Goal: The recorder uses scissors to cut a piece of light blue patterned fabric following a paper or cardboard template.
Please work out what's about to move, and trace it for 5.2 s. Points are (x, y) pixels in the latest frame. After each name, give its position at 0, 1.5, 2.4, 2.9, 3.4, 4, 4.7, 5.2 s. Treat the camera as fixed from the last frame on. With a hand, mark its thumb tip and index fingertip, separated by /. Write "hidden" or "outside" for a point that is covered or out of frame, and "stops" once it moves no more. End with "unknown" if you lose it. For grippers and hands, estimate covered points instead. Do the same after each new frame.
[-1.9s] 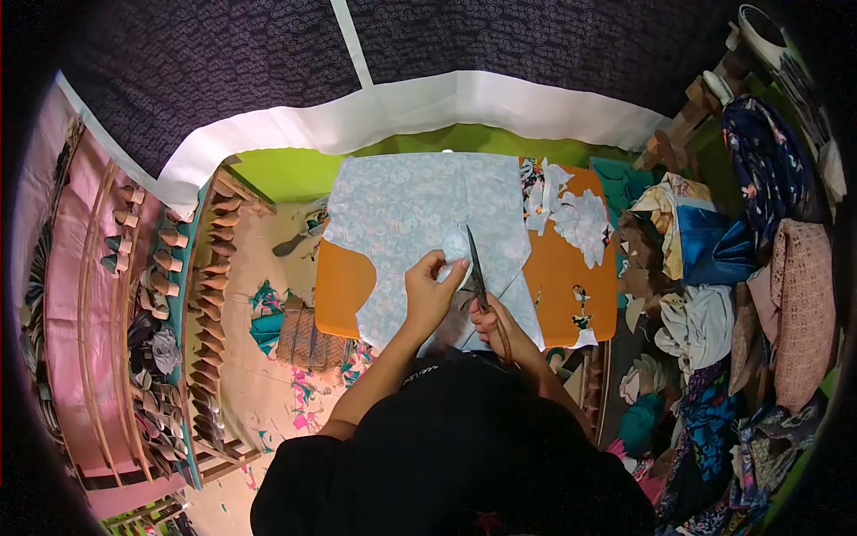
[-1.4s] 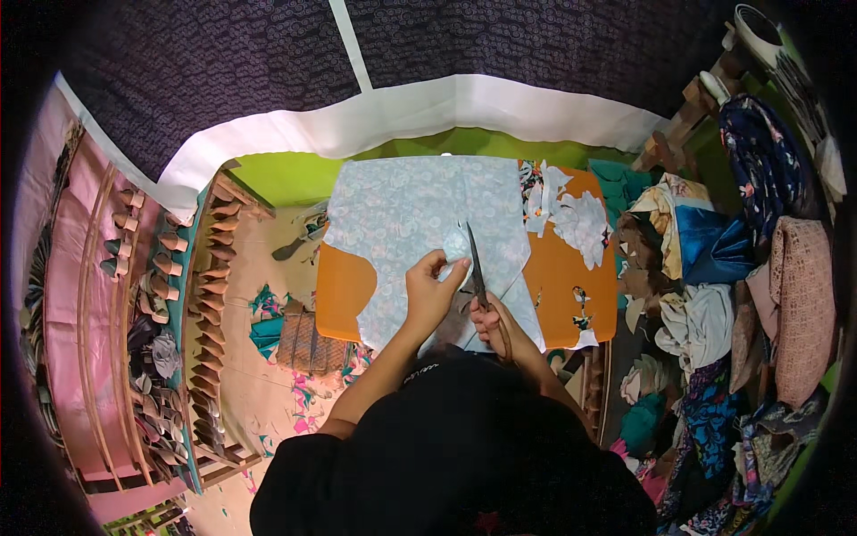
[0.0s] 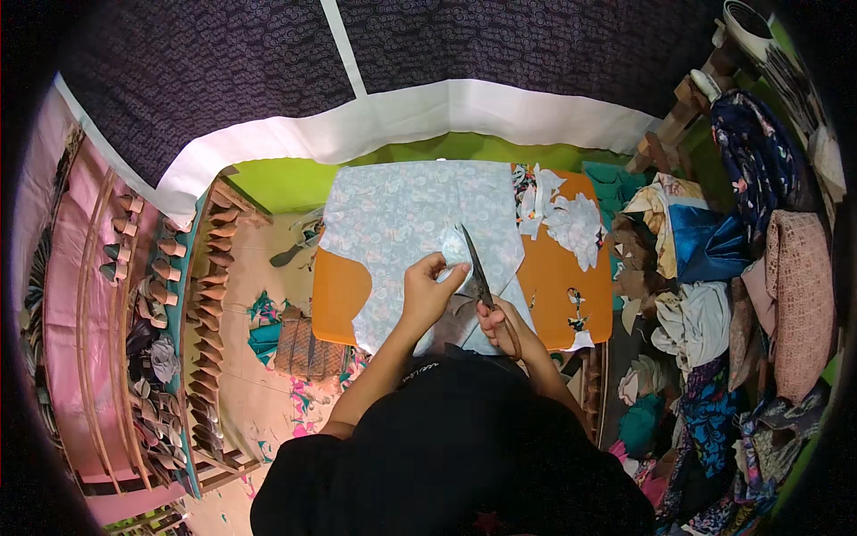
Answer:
left hand: (465, 266)/(445, 282) (464, 263)/(452, 279) (471, 264)/(455, 281) (469, 264)/(453, 281) (467, 267)/(448, 280) (468, 267)/(453, 278) (458, 255)/(452, 267) (473, 264)/(464, 271)
right hand: (498, 315)/(480, 312) (502, 302)/(480, 311) (497, 311)/(480, 312) (493, 314)/(481, 312) (496, 315)/(481, 311) (495, 310)/(480, 312) (490, 312)/(479, 310) (494, 296)/(481, 305)

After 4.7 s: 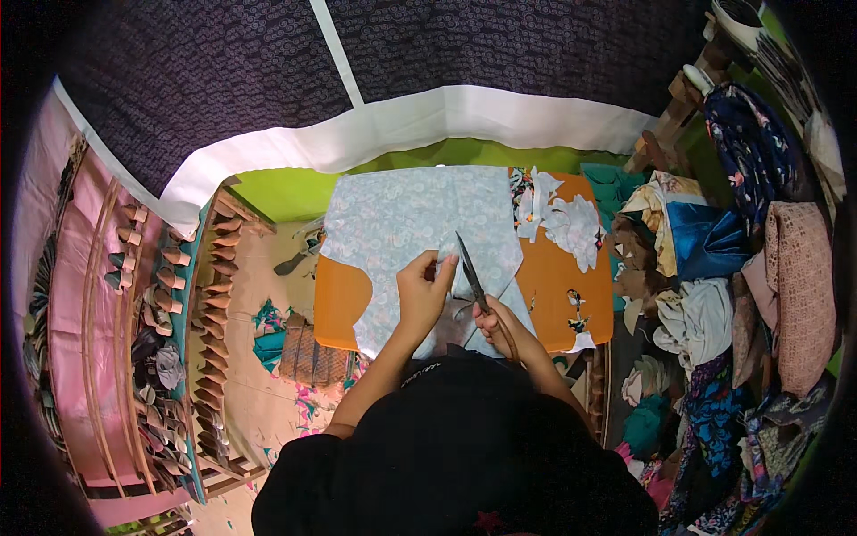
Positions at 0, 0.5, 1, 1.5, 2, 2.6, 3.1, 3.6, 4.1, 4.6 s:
large metal scissors: (479, 293) (487, 286) (480, 290) (482, 288) (483, 285) (486, 280) (487, 283) stops
left hand: (454, 258)/(449, 271) (468, 267)/(461, 274) (464, 262)/(454, 272) (466, 259)/(459, 268) (468, 255)/(466, 261) (470, 255)/(470, 262) (466, 251)/(466, 259) (472, 250)/(472, 258) (472, 250)/(470, 258) (480, 256)/(477, 262)
right hand: (486, 314)/(477, 313) (490, 299)/(479, 307) (490, 313)/(475, 310) (476, 308)/(477, 311) (481, 311)/(480, 309) (484, 302)/(483, 303) (483, 303)/(486, 308) (485, 304)/(486, 304) (512, 299)/(483, 304) (517, 304)/(482, 303)

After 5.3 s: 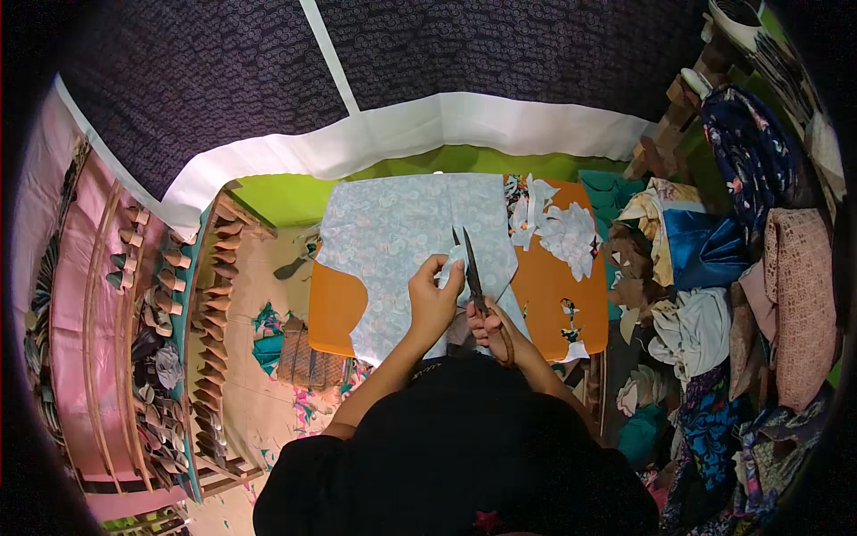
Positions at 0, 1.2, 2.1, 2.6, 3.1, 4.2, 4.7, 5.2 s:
large metal scissors: (477, 292) (479, 295) (474, 297) (471, 297) (470, 298) (511, 277) (510, 265) (488, 295)
left hand: (460, 263)/(457, 270) (464, 267)/(461, 274) (456, 271)/(453, 276) (457, 274)/(454, 278) (455, 274)/(450, 277) (464, 295)/(461, 296) (454, 325)/(455, 293) (418, 292)/(416, 309)
right hand: (491, 319)/(469, 314) (472, 321)/(476, 319) (482, 324)/(472, 323) (474, 321)/(468, 323) (480, 326)/(471, 323) (484, 308)/(495, 302) (479, 297)/(497, 285) (461, 314)/(473, 310)

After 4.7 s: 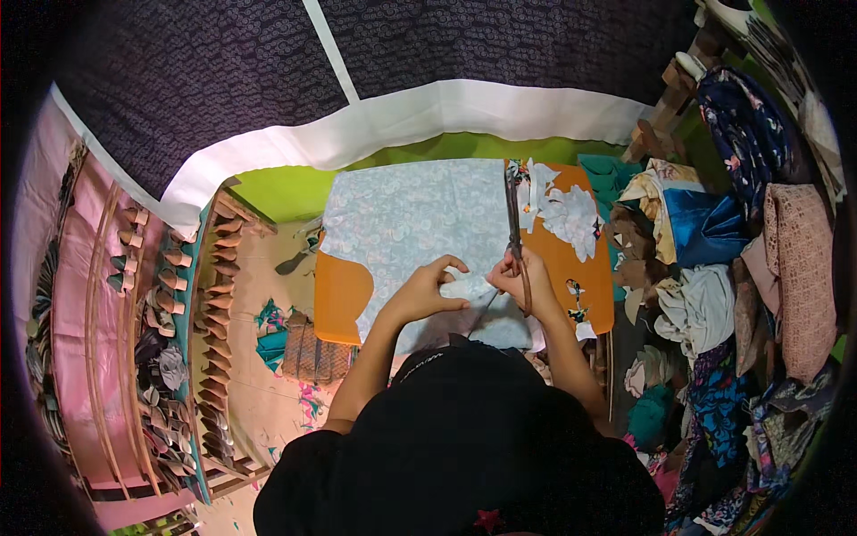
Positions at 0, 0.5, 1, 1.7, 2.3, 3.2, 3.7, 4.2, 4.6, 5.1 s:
large metal scissors: (516, 244) (493, 277) (482, 275) (528, 259) (554, 275) (520, 285) (504, 282) (499, 284) (500, 289) (502, 294)
left hand: (463, 305)/(462, 274) (423, 277)/(422, 295) (429, 297)/(427, 301) (428, 293)/(422, 300) (484, 251)/(481, 252) (488, 247)/(454, 226) (480, 253)/(446, 232) (479, 255)/(441, 236) (479, 259)/(441, 240) (472, 257)/(432, 241)
right hand: (487, 276)/(503, 264) (467, 297)/(479, 293) (463, 300)/(482, 291) (521, 272)/(530, 276) (552, 291)/(561, 292) (523, 304)/(514, 306) (508, 300)/(497, 304) (507, 298)/(490, 309) (511, 298)/(495, 315) (510, 309)/(502, 322)

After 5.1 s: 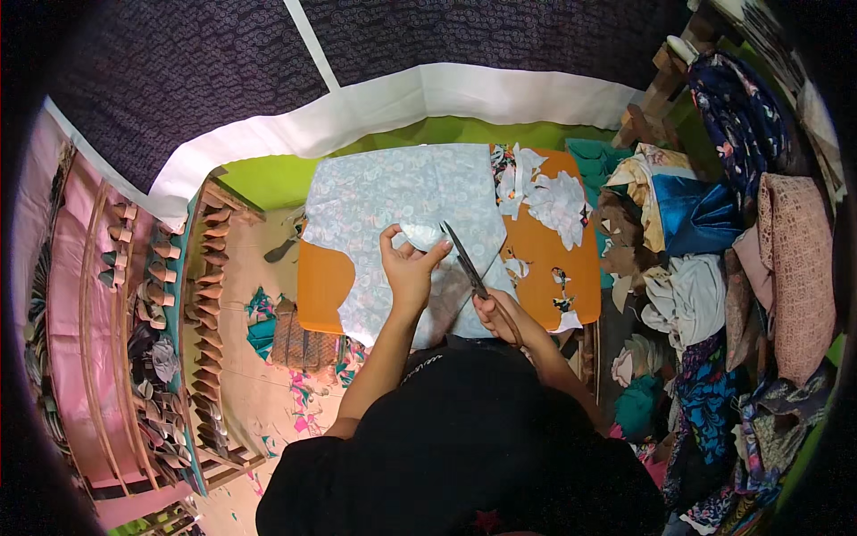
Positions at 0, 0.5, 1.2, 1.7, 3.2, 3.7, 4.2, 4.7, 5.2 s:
light blue patterned fabric sheet: (400, 214) (402, 214) (402, 214) (402, 214) (400, 216) (411, 219) (411, 219) (411, 219) (408, 238)
small light blue fabric cutout: hidden hidden hidden hidden (471, 234) (545, 226) (558, 208) stops
left hand: (447, 243)/(407, 227) (453, 249)/(416, 227) (450, 247)/(414, 226) (456, 250)/(419, 225) (465, 243)/(473, 229) (532, 233)/(533, 228) (501, 201)/(494, 192) (378, 307)/(372, 305) (375, 333)/(362, 334)
right hand: (485, 297)/(480, 309) (493, 287)/(477, 304) (485, 299)/(481, 307) (492, 284)/(480, 302) (479, 286)/(487, 272) (555, 236)/(556, 236) (545, 221)/(562, 214) (485, 294)/(492, 270) (493, 279)/(497, 269)

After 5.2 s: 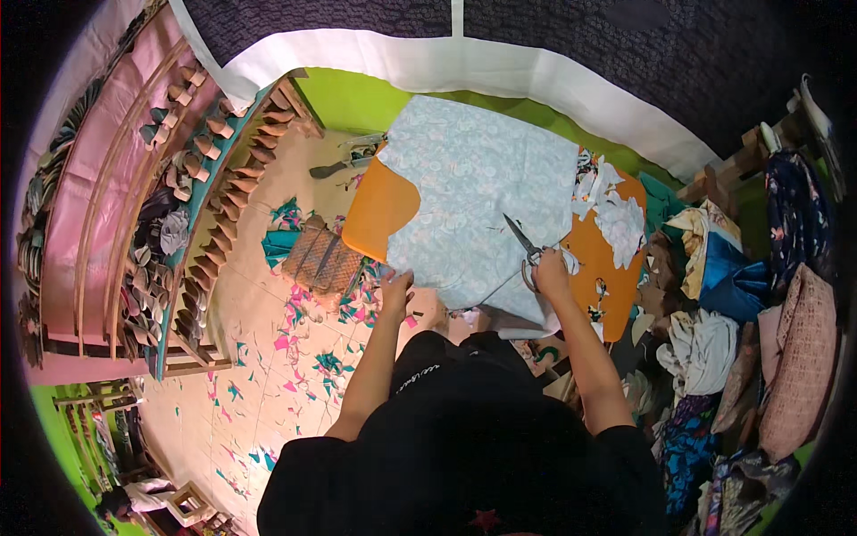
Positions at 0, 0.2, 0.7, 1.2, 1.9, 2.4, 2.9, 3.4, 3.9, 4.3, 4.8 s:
large metal scissors: (532, 251) (533, 255) (499, 295) (457, 329) (457, 339) (419, 328) (407, 318) stops
left hand: (412, 271)/(394, 270) (407, 270)/(389, 266) (404, 280)/(400, 280) (388, 272)/(390, 274) (400, 268)/(397, 269) (406, 281)/(407, 281) (408, 291)/(407, 285) (406, 294)/(408, 288) (403, 296)/(404, 292) stops
right hand: (540, 265)/(546, 256) (537, 269)/(547, 262) (497, 311)/(493, 310) (462, 339)/(464, 354) (451, 354)/(462, 359) (419, 332)/(412, 343) (409, 324)/(396, 331) stops

